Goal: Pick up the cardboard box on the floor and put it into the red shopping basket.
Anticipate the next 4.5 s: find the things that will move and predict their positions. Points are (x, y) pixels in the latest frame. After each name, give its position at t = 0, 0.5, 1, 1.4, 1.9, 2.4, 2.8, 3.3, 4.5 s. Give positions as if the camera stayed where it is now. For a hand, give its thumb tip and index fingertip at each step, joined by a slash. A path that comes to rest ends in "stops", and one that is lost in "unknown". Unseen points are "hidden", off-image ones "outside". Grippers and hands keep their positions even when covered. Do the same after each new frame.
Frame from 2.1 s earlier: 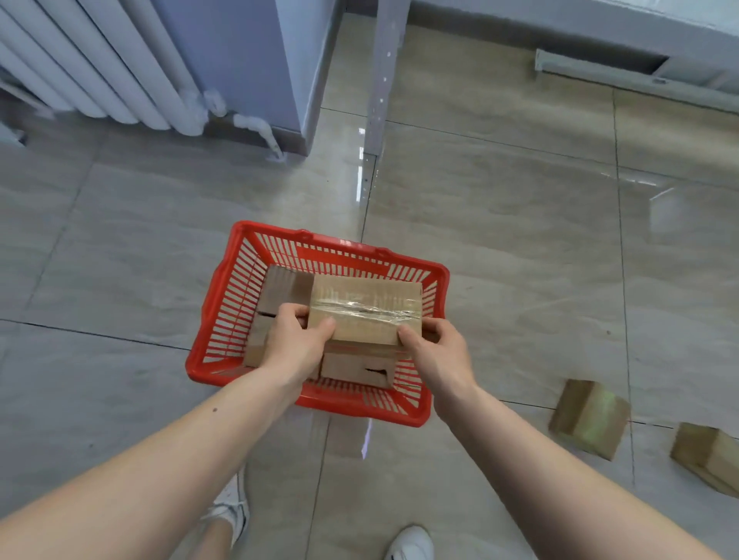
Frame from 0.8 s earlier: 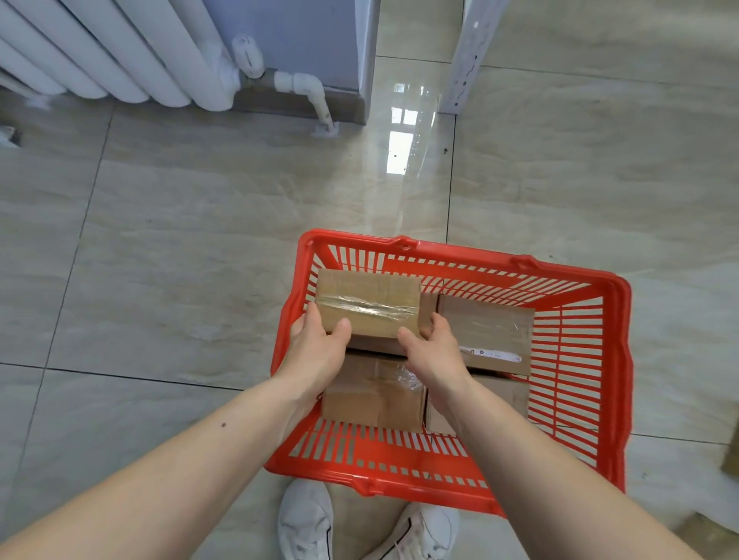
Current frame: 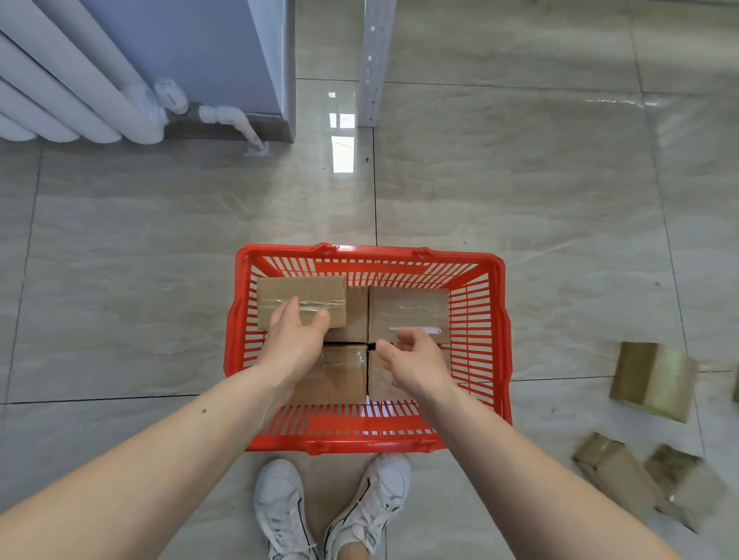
left hand: (321, 303)/(294, 287) (297, 287)/(269, 278) (304, 281)/(252, 276) (306, 303)/(278, 293) (305, 315)/(274, 300) (481, 334)/(441, 305) (718, 448)/(637, 414) outside (683, 370)/(666, 351)
right hand: (379, 342)/(396, 331) (327, 297)/(346, 284) (332, 293)/(343, 298) (347, 311)/(354, 308) (349, 327)/(368, 320) (514, 384)/(513, 383) (732, 505)/(727, 498) outside (680, 411)/(672, 413)

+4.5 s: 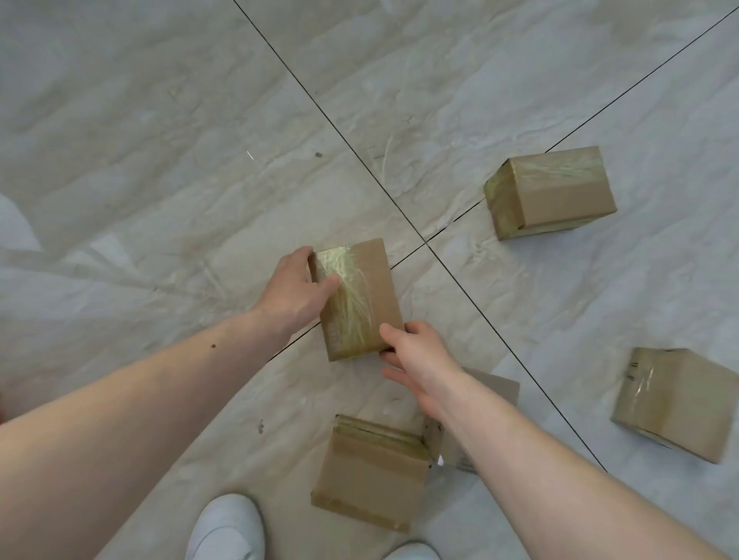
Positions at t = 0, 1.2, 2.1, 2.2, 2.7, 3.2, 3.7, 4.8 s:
cardboard box with yellow tape: (357, 298) outside outside outside outside outside outside outside

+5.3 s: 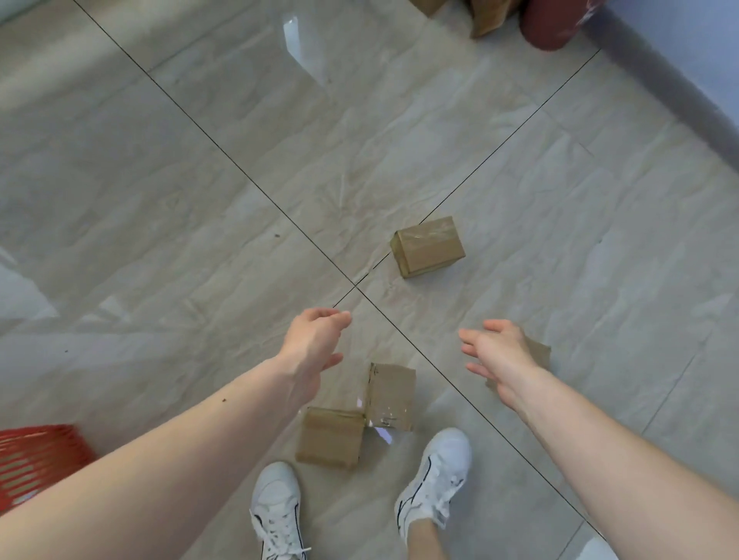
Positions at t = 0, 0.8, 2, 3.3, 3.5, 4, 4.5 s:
cardboard box with black print: (390, 396) (393, 397) (335, 392) outside outside outside outside
left hand: (346, 311)/(342, 310) (384, 368)/(362, 374) (299, 398)/(293, 386) outside outside outside outside
right hand: (460, 332)/(481, 322) (407, 380)/(418, 375) (356, 392)/(347, 361) outside outside outside outside

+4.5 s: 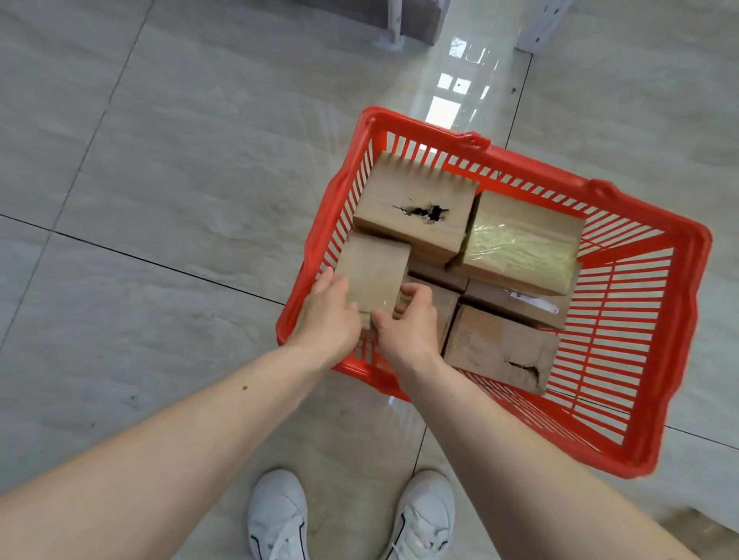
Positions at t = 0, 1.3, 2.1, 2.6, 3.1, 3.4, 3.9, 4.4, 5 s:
cardboard box with black print: (372, 275) (362, 290) stops
small plain cardboard box: (701, 532) (701, 532) outside outside outside outside (489, 329) (435, 306) (434, 316)
left hand: (352, 301)/(350, 273) outside outside/(717, 543) outside outside outside (473, 341)/(462, 285) (421, 317)/(406, 285) (475, 295)/(454, 265)
right hand: (372, 309)/(395, 288) outside outside outside outside outside (495, 362)/(507, 353) (433, 326)/(456, 326) (489, 352)/(508, 348)

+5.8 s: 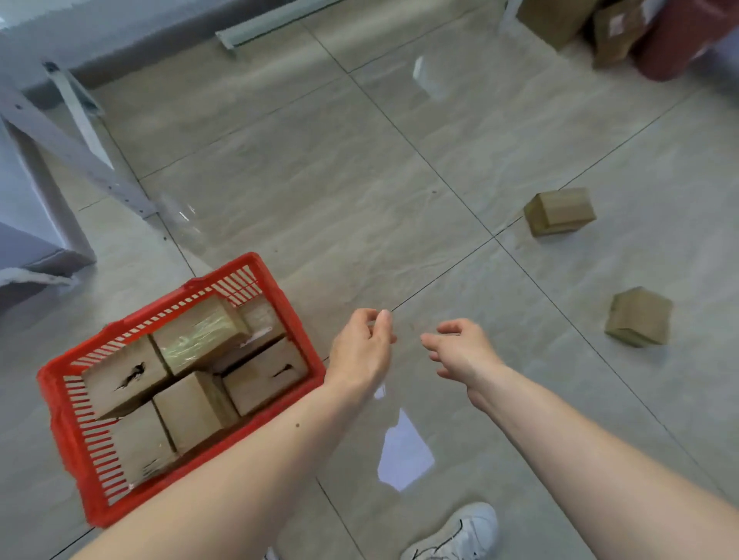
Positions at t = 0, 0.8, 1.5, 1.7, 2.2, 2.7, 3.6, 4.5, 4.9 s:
plain brown cardboard box: (639, 316) (639, 316) (639, 316) (639, 316) (648, 308) (701, 208) (608, 195) (212, 398) (201, 386)
left hand: (385, 309)/(386, 315) (702, 239)/(689, 257) (687, 287)/(661, 287) (662, 303)/(635, 298) (654, 300)/(641, 300) (705, 190)/(685, 198) (599, 188)/(574, 209) (179, 442)/(176, 413) (180, 419)/(179, 402)
right hand: (420, 336)/(433, 327) outside/(738, 302) (712, 311)/(709, 312) (683, 324)/(687, 322) (662, 314)/(656, 312) (723, 209)/(722, 206) (639, 195)/(630, 181) (228, 403)/(239, 388) (211, 389)/(224, 377)

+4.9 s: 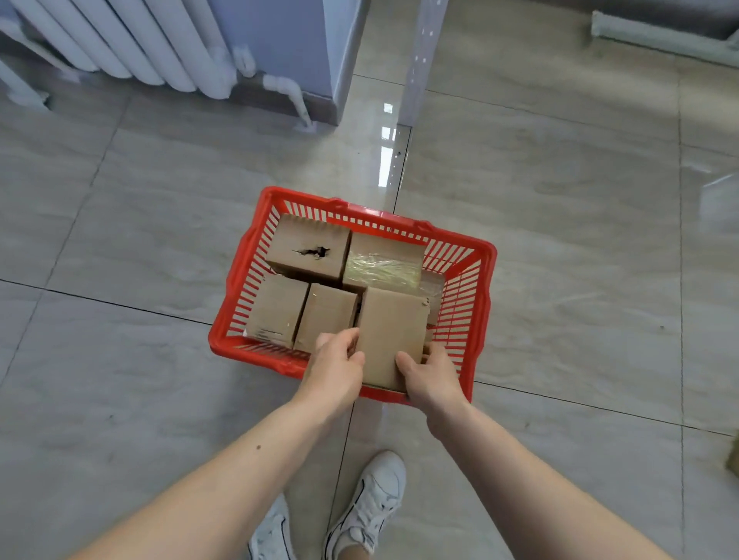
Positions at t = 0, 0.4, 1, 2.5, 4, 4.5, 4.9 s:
plain brown cardboard box: (391, 338) (377, 328) (376, 324) hidden hidden hidden hidden
left hand: (358, 351)/(359, 329) (361, 341)/(350, 325) (368, 328)/(355, 313) outside outside outside outside
right hand: (398, 350)/(408, 346) (385, 342)/(396, 341) (397, 335)/(419, 334) outside outside outside outside

